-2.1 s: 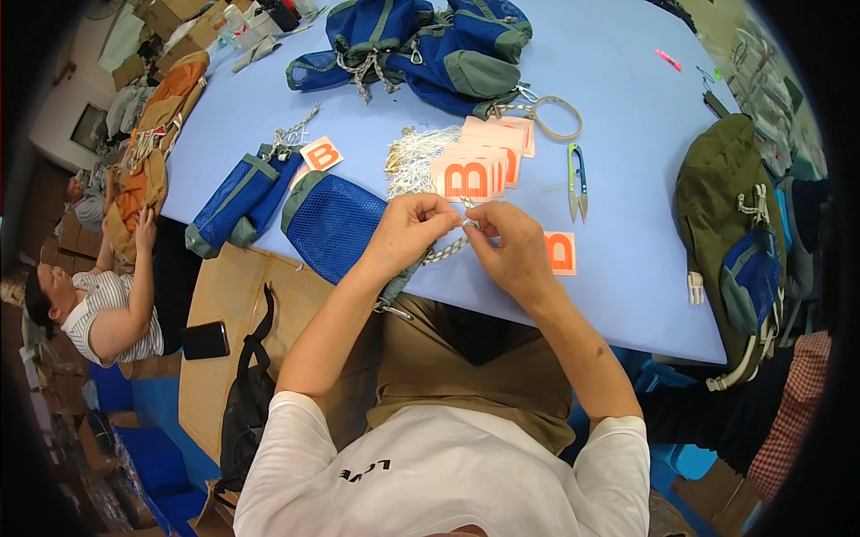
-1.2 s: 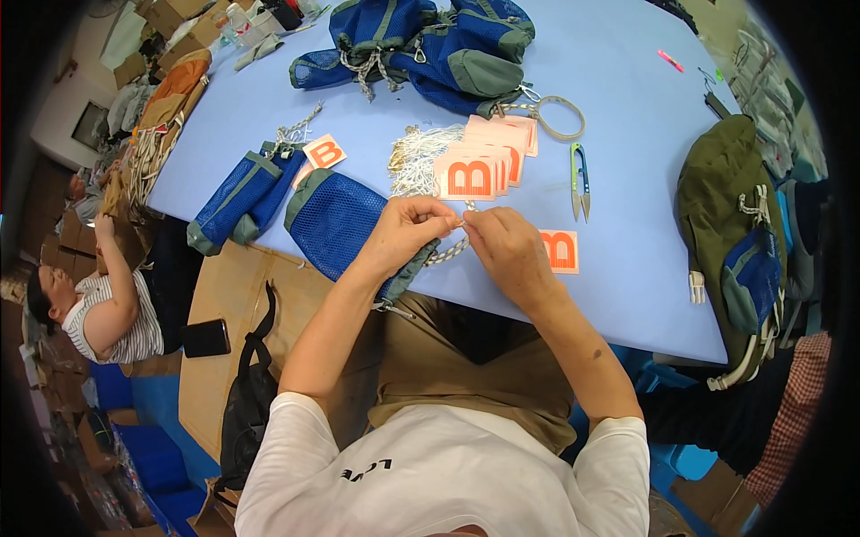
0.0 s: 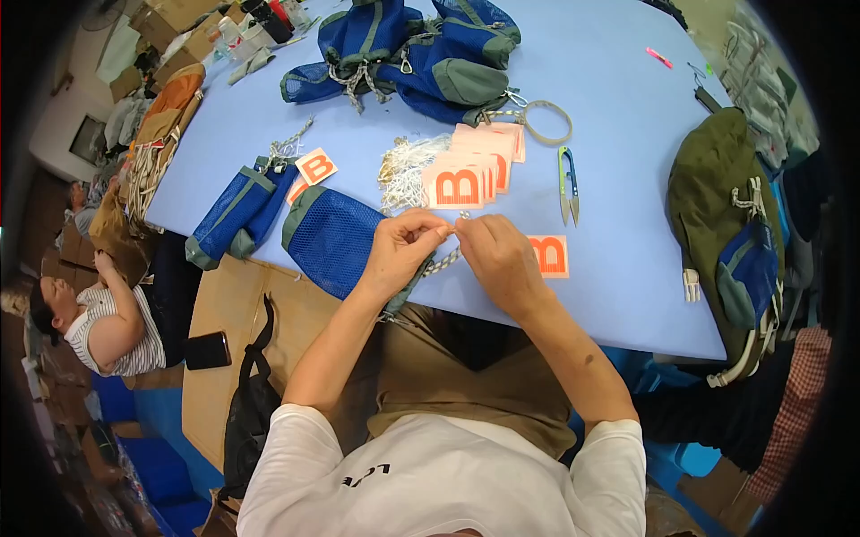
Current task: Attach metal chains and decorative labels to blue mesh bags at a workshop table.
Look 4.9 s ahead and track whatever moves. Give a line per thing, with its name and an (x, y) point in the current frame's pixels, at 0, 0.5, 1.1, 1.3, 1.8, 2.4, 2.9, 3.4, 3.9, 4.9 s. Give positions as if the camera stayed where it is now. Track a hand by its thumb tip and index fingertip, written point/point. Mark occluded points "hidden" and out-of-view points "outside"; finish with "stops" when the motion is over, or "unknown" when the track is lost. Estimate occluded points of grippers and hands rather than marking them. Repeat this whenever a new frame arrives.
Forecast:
blue mesh drawstring bag: (339, 242) (340, 241) (344, 239) (344, 239) (344, 241) (343, 242) (344, 240) (342, 242) (321, 252) (181, 167)
orange B hang tag: (548, 255) (548, 255) (548, 255) (548, 255) (548, 255) (548, 255) (548, 255) (548, 255) (548, 255) (245, 241)
left hand: (442, 230)/(448, 232) (443, 225)/(449, 230) (448, 222)/(451, 230) (446, 222)/(451, 231) (449, 225)/(453, 229) (445, 225)/(453, 228) (446, 226)/(452, 227) (445, 224)/(452, 226) (411, 309)/(413, 229) (186, 116)/(167, 112)
right hand: (465, 237)/(464, 226) (467, 237)/(465, 225) (466, 236)/(466, 229) (464, 235)/(465, 230) (467, 237)/(465, 229) (467, 235)/(467, 228) (468, 235)/(465, 227) (467, 233)/(465, 222) (466, 243)/(465, 219) (449, 277)/(441, 259)

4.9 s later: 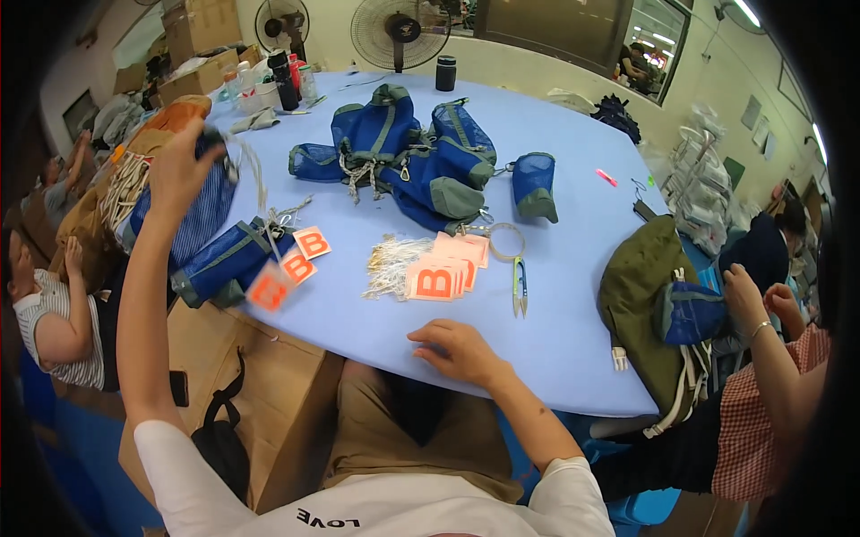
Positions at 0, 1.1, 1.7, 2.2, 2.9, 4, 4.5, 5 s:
blue mesh drawstring bag: (199, 199) hidden (231, 251) (227, 248) (229, 242) stops
orange B hang tag: (270, 289) (364, 241) stops
blue mesh drawstring bag: (437, 188) (438, 191) (460, 203) (520, 185) (331, 293) (293, 319) (290, 325) (289, 327)
orange B hang tag: (433, 282) (433, 282) (433, 282) (433, 282) (433, 282) (433, 282) (427, 284) (426, 318)
right hand: (419, 353)/(415, 338) (475, 225)/(487, 215) (529, 173)/(522, 180) (608, 121)/(591, 114) (474, 282)/(459, 279) (455, 276)/(452, 266) (438, 323)/(432, 291) (436, 337)/(433, 300)

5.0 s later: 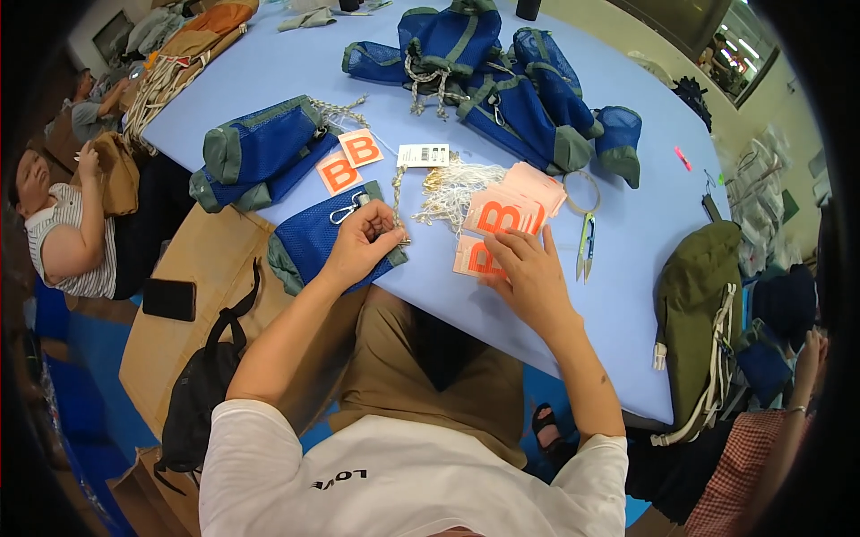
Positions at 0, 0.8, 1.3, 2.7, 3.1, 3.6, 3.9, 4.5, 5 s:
blue mesh drawstring bag: (320, 242) (319, 240) (315, 243) (335, 247) stops
orange B hang tag: (481, 258) (508, 202) (507, 216) (532, 324) stops
left hand: (402, 234)/(393, 228) (407, 233)/(399, 227) (409, 233)/(399, 227) (442, 231)/(440, 222) (460, 247)/(455, 244) (456, 241)/(449, 244) (457, 237)/(451, 239) stops
right hand: (486, 281)/(491, 239) (532, 206)/(523, 184) (552, 206)/(540, 193) (494, 243)/(501, 241) (476, 242)/(483, 240) (465, 253)/(470, 235) (470, 241)/(473, 230) (466, 251)/(471, 238) (463, 251)/(471, 238)

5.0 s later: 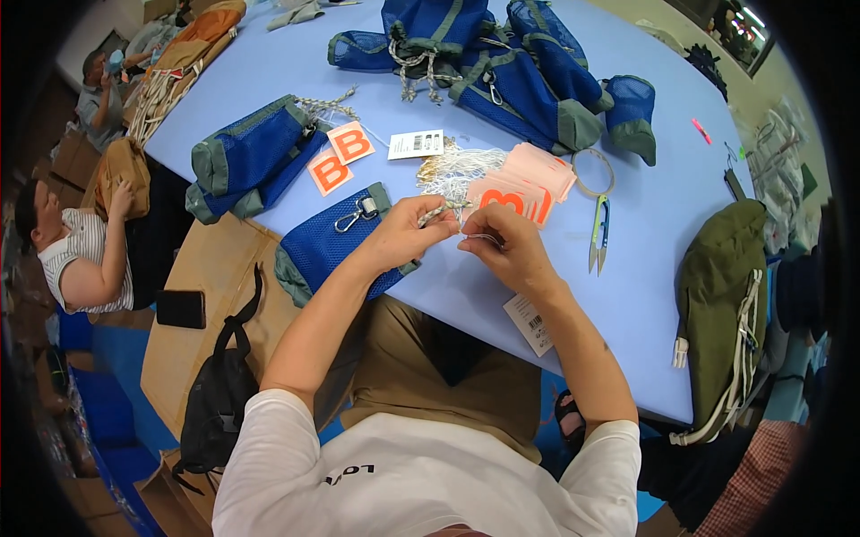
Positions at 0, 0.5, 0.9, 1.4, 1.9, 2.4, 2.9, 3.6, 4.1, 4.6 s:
left hand: (457, 225)/(452, 227) (457, 225)/(456, 231) (459, 221)/(459, 229) (439, 214)/(442, 209) (439, 224)/(455, 208) (457, 238)/(455, 228) (451, 227)/(445, 231) (461, 239)/(455, 236) (461, 238)/(457, 239) (457, 232)/(455, 241)
right hand: (464, 245)/(472, 231) (468, 244)/(474, 230) (469, 241)/(474, 229) (478, 229)/(482, 223) (464, 236)/(466, 231) (481, 233)/(485, 226) (475, 239)/(478, 229) (478, 234)/(482, 225) (476, 237)/(477, 229) (462, 245)/(467, 232)

